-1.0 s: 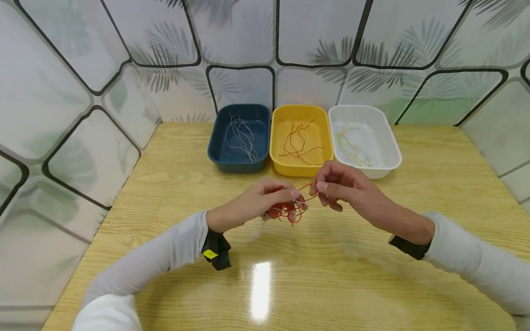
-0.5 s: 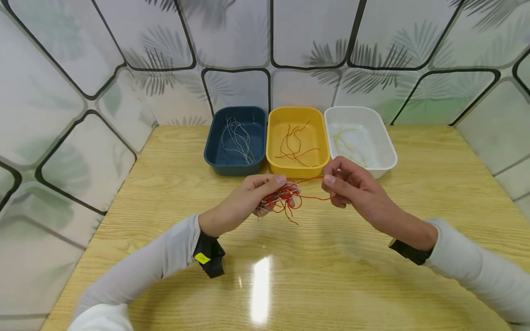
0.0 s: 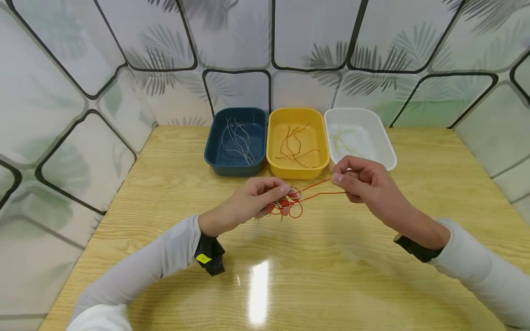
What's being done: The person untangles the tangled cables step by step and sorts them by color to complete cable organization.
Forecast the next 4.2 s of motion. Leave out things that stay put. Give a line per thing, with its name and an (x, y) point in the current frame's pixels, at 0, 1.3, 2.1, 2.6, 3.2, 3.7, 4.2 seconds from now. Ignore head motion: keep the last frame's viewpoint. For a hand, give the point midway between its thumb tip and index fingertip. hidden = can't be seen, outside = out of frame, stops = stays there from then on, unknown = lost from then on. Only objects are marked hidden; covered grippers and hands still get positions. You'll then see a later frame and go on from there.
tangled bundle of red and white cables: (283, 203) (274, 209) (268, 199) (286, 220) (261, 199) (259, 204) (262, 216)
thin red cable: (323, 188) (315, 182) (378, 166) (317, 194) (329, 184) (337, 112) (296, 131)
left hand: (288, 192) (289, 207) (276, 194) (296, 216) (269, 196) (272, 200) (277, 215)
right hand: (334, 180) (334, 182) (396, 169) (340, 191) (388, 181) (373, 128) (319, 142)

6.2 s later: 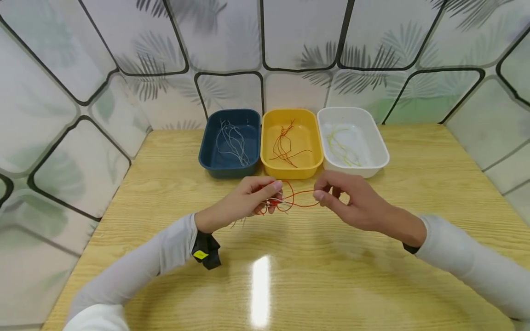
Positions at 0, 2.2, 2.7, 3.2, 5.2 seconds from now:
tangled bundle of red and white cables: (272, 200) (254, 202) (239, 193) (234, 183) (260, 202)
thin red cable: (305, 193) (353, 190) (383, 171) (433, 161) (291, 157)
thin red cable: hidden (305, 193) (308, 182) (388, 236) (398, 246)
left hand: (280, 192) (268, 206) (252, 190) (244, 177) (272, 202)
right hand: (317, 197) (402, 180) (432, 165) (478, 161) (388, 228)

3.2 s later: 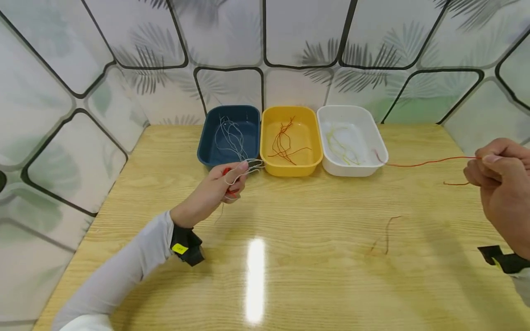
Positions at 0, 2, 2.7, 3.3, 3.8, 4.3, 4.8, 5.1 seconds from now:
tangled bundle of red and white cables: (234, 180) (261, 199) (279, 214) (270, 210) (269, 204) (246, 198) (239, 192) (237, 197)
thin red cable: (435, 161) (292, 155) hidden hidden hidden hidden hidden hidden
thin red cable: (388, 234) (397, 245) (309, 219) (299, 220) (295, 209) (307, 200) (315, 192) (317, 189)
left hand: (244, 174) (272, 200) (298, 214) (290, 217) (279, 210) (259, 202) (250, 196) (249, 201)
right hand: (479, 161) (387, 227) (316, 225) (307, 228) (304, 219) (343, 208) (364, 195) (370, 185)

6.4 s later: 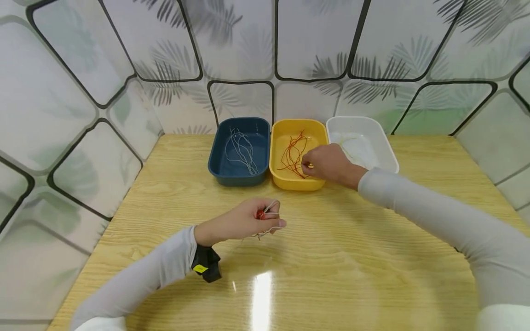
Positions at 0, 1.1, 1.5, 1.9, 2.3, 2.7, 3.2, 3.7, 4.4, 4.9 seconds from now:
tangled bundle of red and white cables: (265, 217) (254, 202) (249, 200) (243, 201) (234, 200) (250, 203) (278, 215) (263, 216) (260, 208) (268, 205)
thin white cable: hidden (303, 200) (306, 191) (309, 191) (326, 192) (328, 120) (243, 147) (238, 153) stops
left hand: (274, 219) (276, 202) (272, 202) (266, 200) (257, 198) (273, 206) (298, 220) (283, 218) (277, 211) (283, 195)
right hand: (306, 166) (322, 192) (335, 192) (342, 196) (366, 195) (346, 128) (259, 147) (249, 156) (246, 160) (291, 192)

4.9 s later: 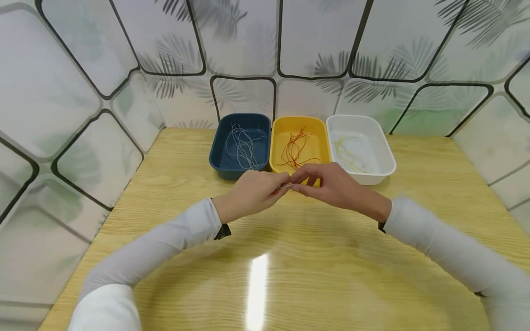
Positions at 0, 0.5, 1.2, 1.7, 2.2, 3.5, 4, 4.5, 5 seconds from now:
tangled bundle of red and white cables: (269, 198) (277, 195) (267, 199) (267, 207) (273, 196) (229, 183) (239, 202) (246, 203) (257, 205)
thin white cable: (290, 187) (306, 192) (305, 198) (312, 200) (308, 186) (290, 132) (253, 134) (248, 143) (249, 145)
left hand: (284, 189) (293, 198) (283, 206) (295, 208) (296, 190) (257, 181) (263, 206) (269, 210) (279, 214)
right hand: (292, 186) (312, 189) (325, 194) (339, 191) (325, 198) (335, 152) (281, 136) (269, 146) (267, 150)

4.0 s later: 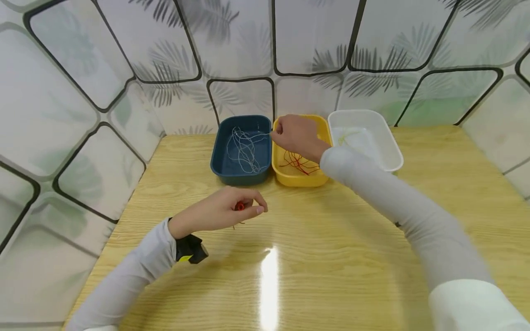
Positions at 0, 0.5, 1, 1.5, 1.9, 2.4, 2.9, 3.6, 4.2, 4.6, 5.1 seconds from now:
tangled bundle of red and white cables: (240, 208) (247, 209) (258, 210) (266, 202) (269, 205) (298, 205) (290, 201) (245, 238) (232, 239) (211, 246) (206, 241)
thin white cable: (251, 137) (248, 146) (248, 148) (252, 150) (252, 150) hidden hidden hidden hidden hidden hidden
thin red cable: hidden hidden hidden hidden hidden (299, 204) (294, 200) (304, 203) (315, 210) (318, 221) (378, 200)
left hand: (264, 211) (271, 215) (282, 218) (290, 207) (295, 210) (315, 210) (304, 203) (291, 212) (278, 213) (261, 222) (251, 212)
right hand: (281, 136) (269, 147) (267, 152) (301, 158) (338, 208) (307, 222) (302, 212) (333, 200) (361, 188) (382, 201) (404, 181)

